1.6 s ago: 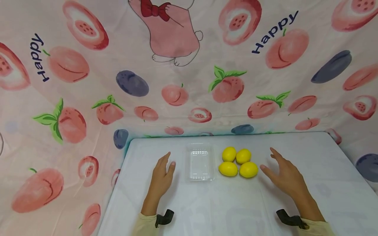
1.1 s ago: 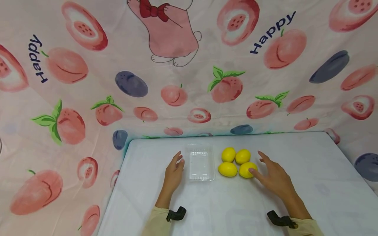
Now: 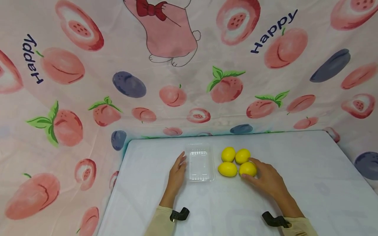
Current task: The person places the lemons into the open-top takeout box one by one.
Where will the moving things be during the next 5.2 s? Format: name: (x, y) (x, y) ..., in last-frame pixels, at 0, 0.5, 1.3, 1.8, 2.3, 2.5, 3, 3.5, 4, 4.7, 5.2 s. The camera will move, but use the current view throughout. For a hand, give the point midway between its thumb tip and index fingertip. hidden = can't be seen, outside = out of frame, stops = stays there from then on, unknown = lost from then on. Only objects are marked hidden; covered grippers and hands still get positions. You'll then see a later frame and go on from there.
yellow lemon: (248, 170) (248, 170) (248, 171) (247, 168) (239, 160) (234, 157) (222, 152) (211, 148) (204, 148) (197, 149) (195, 152)
right hand: (246, 167) (246, 168) (247, 168) (245, 165) (237, 158) (232, 155) (220, 150) (209, 146) (202, 146) (196, 147) (193, 150)

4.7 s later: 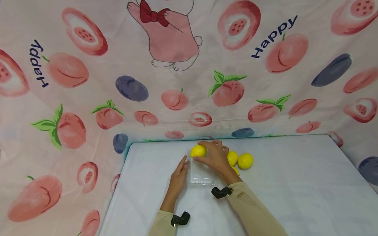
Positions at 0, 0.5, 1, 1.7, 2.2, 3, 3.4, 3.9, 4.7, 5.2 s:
right hand: (197, 150) (195, 153) (194, 155) (194, 156) (195, 156) (198, 153) (206, 147) (226, 143) (245, 156) (244, 159)

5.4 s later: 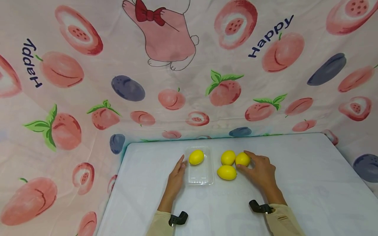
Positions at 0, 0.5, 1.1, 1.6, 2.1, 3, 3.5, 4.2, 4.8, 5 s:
yellow lemon: (243, 160) (244, 160) (237, 151) (224, 148) (211, 152) (205, 156) (204, 157) (204, 158) stops
right hand: (242, 158) (243, 158) (236, 149) (223, 146) (210, 150) (203, 155) (202, 155) (203, 157) stops

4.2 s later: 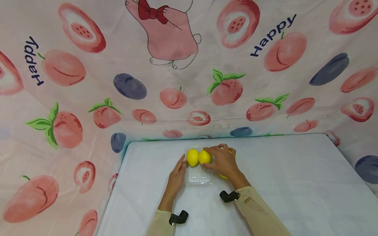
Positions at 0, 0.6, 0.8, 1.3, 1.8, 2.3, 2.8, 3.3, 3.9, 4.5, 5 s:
yellow lemon: (205, 157) (205, 159) (204, 160) (202, 168) stops
yellow lemon: (227, 158) (227, 158) (227, 158) (227, 158) (227, 158) (227, 158) (227, 158) (229, 158) (230, 158) (228, 154) (223, 151)
right hand: (204, 156) (204, 158) (204, 158) (206, 158) (214, 155) (225, 152) (229, 154) (229, 156) (230, 156) (228, 152) (224, 148)

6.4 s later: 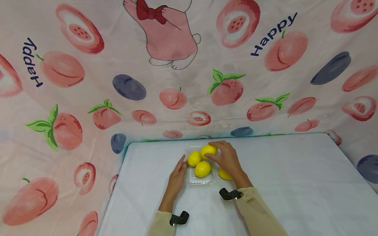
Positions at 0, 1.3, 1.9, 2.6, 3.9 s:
right hand: (208, 149) (206, 149) (205, 150) (203, 152) (219, 145)

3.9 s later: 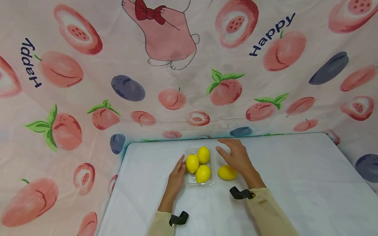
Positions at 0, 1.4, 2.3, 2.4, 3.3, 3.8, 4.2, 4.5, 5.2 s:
yellow lemon: (227, 172) (228, 172) (228, 171) (227, 170) (213, 162) (203, 166) (198, 169) (196, 171) (192, 174)
right hand: (218, 145) (227, 171) (228, 170) (228, 169) (214, 160) (203, 163) (197, 167) (194, 169) (192, 171)

